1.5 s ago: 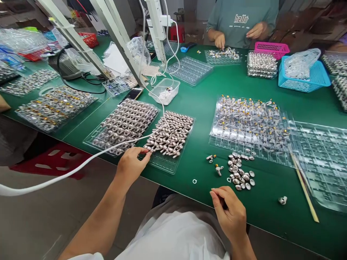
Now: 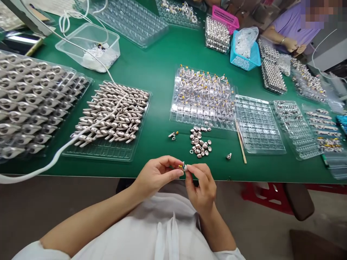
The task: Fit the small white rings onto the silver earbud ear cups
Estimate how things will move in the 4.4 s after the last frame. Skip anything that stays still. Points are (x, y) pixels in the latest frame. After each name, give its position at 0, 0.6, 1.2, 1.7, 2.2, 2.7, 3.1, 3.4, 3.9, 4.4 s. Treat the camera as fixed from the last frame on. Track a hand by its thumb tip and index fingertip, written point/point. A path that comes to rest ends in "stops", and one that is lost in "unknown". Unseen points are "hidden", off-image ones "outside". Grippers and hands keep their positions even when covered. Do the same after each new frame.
silver ear cup with yellow tab: (184, 167) (187, 171) (188, 174) (190, 175) (187, 176) (184, 173) (185, 176) (183, 179) stops
left hand: (184, 172)/(183, 167) (185, 173)/(186, 172) (186, 172)/(187, 174) (181, 169)/(181, 168) (182, 175)/(183, 176) (180, 174)/(184, 174) (182, 175)/(185, 177) (180, 177)/(179, 182) stops
right hand: (190, 173)/(188, 168) (191, 177)/(191, 172) (191, 177)/(190, 174) (194, 176)/(193, 175) (193, 182)/(192, 175) (187, 178)/(186, 173) (189, 177)/(188, 178) (188, 180)/(186, 184) stops

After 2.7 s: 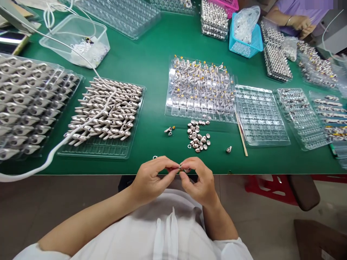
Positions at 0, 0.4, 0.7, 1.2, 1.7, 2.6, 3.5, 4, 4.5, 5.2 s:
silver ear cup with yellow tab: (181, 168) (182, 171) (180, 174) (180, 176) (179, 176) (202, 174) (191, 176) (179, 172) (181, 168) (182, 166)
left hand: (176, 169)/(180, 169) (179, 170)/(182, 173) (177, 172)/(176, 178) (176, 173)/(175, 179) (176, 172)/(175, 178) (198, 153)/(196, 153) (191, 159)/(190, 164) (182, 171)/(186, 166) (179, 170)/(181, 166) (180, 168)/(184, 166)
right hand: (184, 174)/(182, 168) (187, 172)/(185, 173) (186, 175)/(183, 179) (185, 177)/(183, 181) (184, 177)/(183, 180) (204, 173)/(204, 176) (193, 179)/(194, 181) (184, 177)/(181, 180) (187, 169)/(186, 172) (186, 169)/(185, 173)

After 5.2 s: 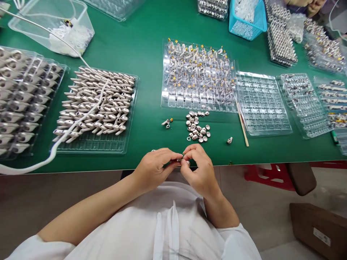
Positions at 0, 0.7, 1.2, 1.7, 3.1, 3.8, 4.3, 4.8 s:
right hand: (185, 161)/(185, 165) (184, 160)/(184, 155) (186, 158)/(185, 155) (187, 164)/(185, 160) stops

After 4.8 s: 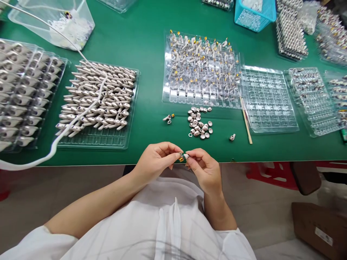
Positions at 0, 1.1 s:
silver ear cup with yellow tab: (183, 157) (186, 169)
left hand: (182, 156)/(182, 155) (190, 170)/(194, 163)
right hand: (189, 160)/(187, 156) (190, 165)/(193, 162)

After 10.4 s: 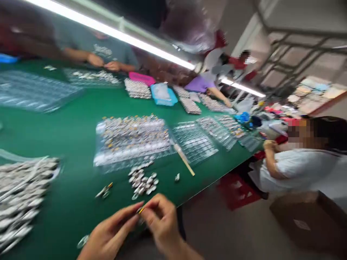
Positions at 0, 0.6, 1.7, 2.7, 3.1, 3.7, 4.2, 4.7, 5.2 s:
silver ear cup with yellow tab: (141, 212) (137, 214) (135, 211) (132, 215) (132, 216) (136, 213) (134, 216) (136, 224) (129, 221)
right hand: (142, 212)/(142, 213) (144, 206)/(143, 211) (138, 211)/(138, 213) (137, 215)/(135, 219) (139, 215)/(136, 218) (141, 210)/(139, 215) (137, 216)/(134, 219) (135, 217)/(139, 218) (139, 211)/(135, 205)

